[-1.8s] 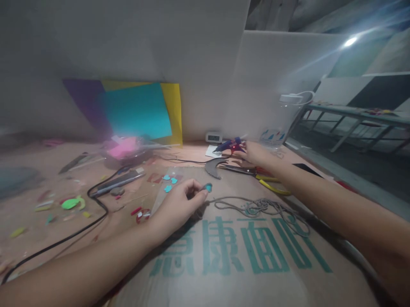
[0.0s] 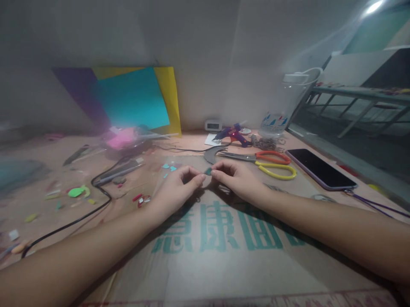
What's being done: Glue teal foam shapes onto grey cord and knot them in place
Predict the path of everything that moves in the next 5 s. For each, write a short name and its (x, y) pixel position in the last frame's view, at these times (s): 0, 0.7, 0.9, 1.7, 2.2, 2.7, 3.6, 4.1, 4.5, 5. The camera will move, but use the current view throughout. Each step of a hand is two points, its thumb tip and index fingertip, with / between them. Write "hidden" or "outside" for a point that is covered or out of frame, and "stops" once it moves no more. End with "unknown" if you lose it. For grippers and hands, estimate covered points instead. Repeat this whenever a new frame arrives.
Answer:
right hand: (210, 173)/(212, 174) (209, 173)/(212, 174) (210, 174)/(212, 175) (211, 171)/(212, 175) (214, 166)/(214, 176) (208, 176)/(210, 176) (214, 162)/(216, 170) (211, 177)/(211, 175) stops

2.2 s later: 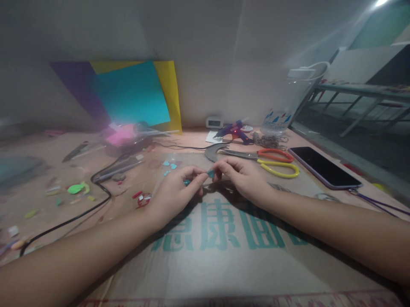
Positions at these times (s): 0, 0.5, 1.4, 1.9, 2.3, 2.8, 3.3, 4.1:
right hand: (216, 163)/(215, 174) (209, 174)/(211, 174) (216, 159)/(217, 167) (212, 174)/(212, 173) (212, 175)/(212, 174) (212, 177)/(214, 171) (212, 179)/(215, 174) (211, 184)/(210, 170)

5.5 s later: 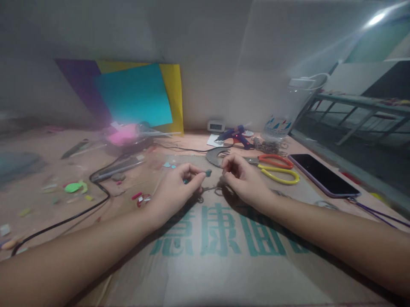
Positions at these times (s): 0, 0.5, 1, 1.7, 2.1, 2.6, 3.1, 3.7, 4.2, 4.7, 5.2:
left hand: (206, 174)/(202, 177) (207, 174)/(203, 178) (207, 174)/(202, 178) (207, 177)/(205, 182) (207, 178)/(205, 182) (207, 181)/(206, 186) (207, 182)/(206, 186) (207, 174)/(202, 178) stops
right hand: (225, 173)/(223, 168) (223, 173)/(221, 168) (226, 176)/(222, 172) (222, 172)/(222, 169) (216, 174)/(213, 171) (214, 180)/(214, 177) (213, 182)/(215, 179) (221, 167)/(223, 165) (228, 173)/(225, 166) (230, 175)/(229, 173) (225, 173)/(225, 173)

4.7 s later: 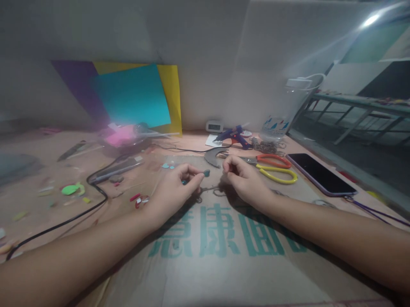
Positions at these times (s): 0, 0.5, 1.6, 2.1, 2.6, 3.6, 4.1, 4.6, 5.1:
small teal foam shape: (206, 173) (206, 174) (208, 174) (208, 175) (209, 177) (211, 181) (209, 181) (206, 174) (206, 174)
left hand: (204, 175)/(200, 178) (205, 174)/(201, 178) (206, 176)/(202, 180) (206, 176)/(202, 179) (205, 179)/(203, 184) (205, 185)/(206, 188) (207, 182)/(205, 187) (204, 174)/(200, 178) (205, 174)/(200, 178)
right hand: (228, 176)/(227, 173) (223, 173)/(223, 173) (214, 173)/(218, 172) (217, 171)/(214, 173) (212, 179)/(209, 174) (213, 182)/(215, 181) (210, 183)/(211, 177) (222, 160)/(219, 162) (220, 172)/(221, 166)

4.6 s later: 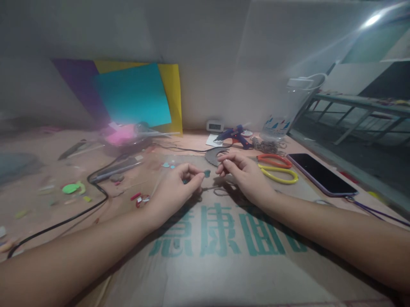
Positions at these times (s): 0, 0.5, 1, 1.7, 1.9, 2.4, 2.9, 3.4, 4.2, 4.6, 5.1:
right hand: (223, 160)/(219, 162) (220, 172)/(222, 165) (223, 176)/(223, 170) (221, 174)/(217, 171) (221, 176)/(216, 170) (215, 172)/(216, 170) (217, 170)/(214, 173) (211, 177)/(211, 180) (213, 176)/(212, 179) (212, 178)/(211, 180) (212, 180)/(210, 184)

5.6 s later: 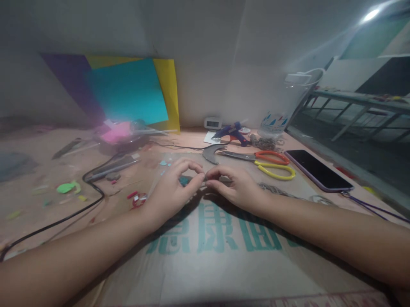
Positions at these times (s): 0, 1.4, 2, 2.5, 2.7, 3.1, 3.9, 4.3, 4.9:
small teal foam shape: (204, 179) (207, 178) (207, 178) (202, 171) (202, 171) (203, 172) (206, 175) (207, 173) (206, 178)
left hand: (202, 175)/(201, 178) (204, 175)/(200, 183) (205, 173)/(200, 182) (200, 167)/(196, 176) (200, 167)/(196, 176) (200, 168)/(197, 176) (204, 174)/(201, 181) (205, 176)/(202, 168) (204, 179)/(203, 173)
right hand: (207, 181)/(206, 182) (210, 173)/(213, 180) (210, 172)/(212, 179) (206, 186)/(207, 190) (206, 185)/(208, 191) (209, 173)/(209, 176) (210, 174)/(210, 178) (212, 172)/(213, 174) (216, 178)/(213, 183)

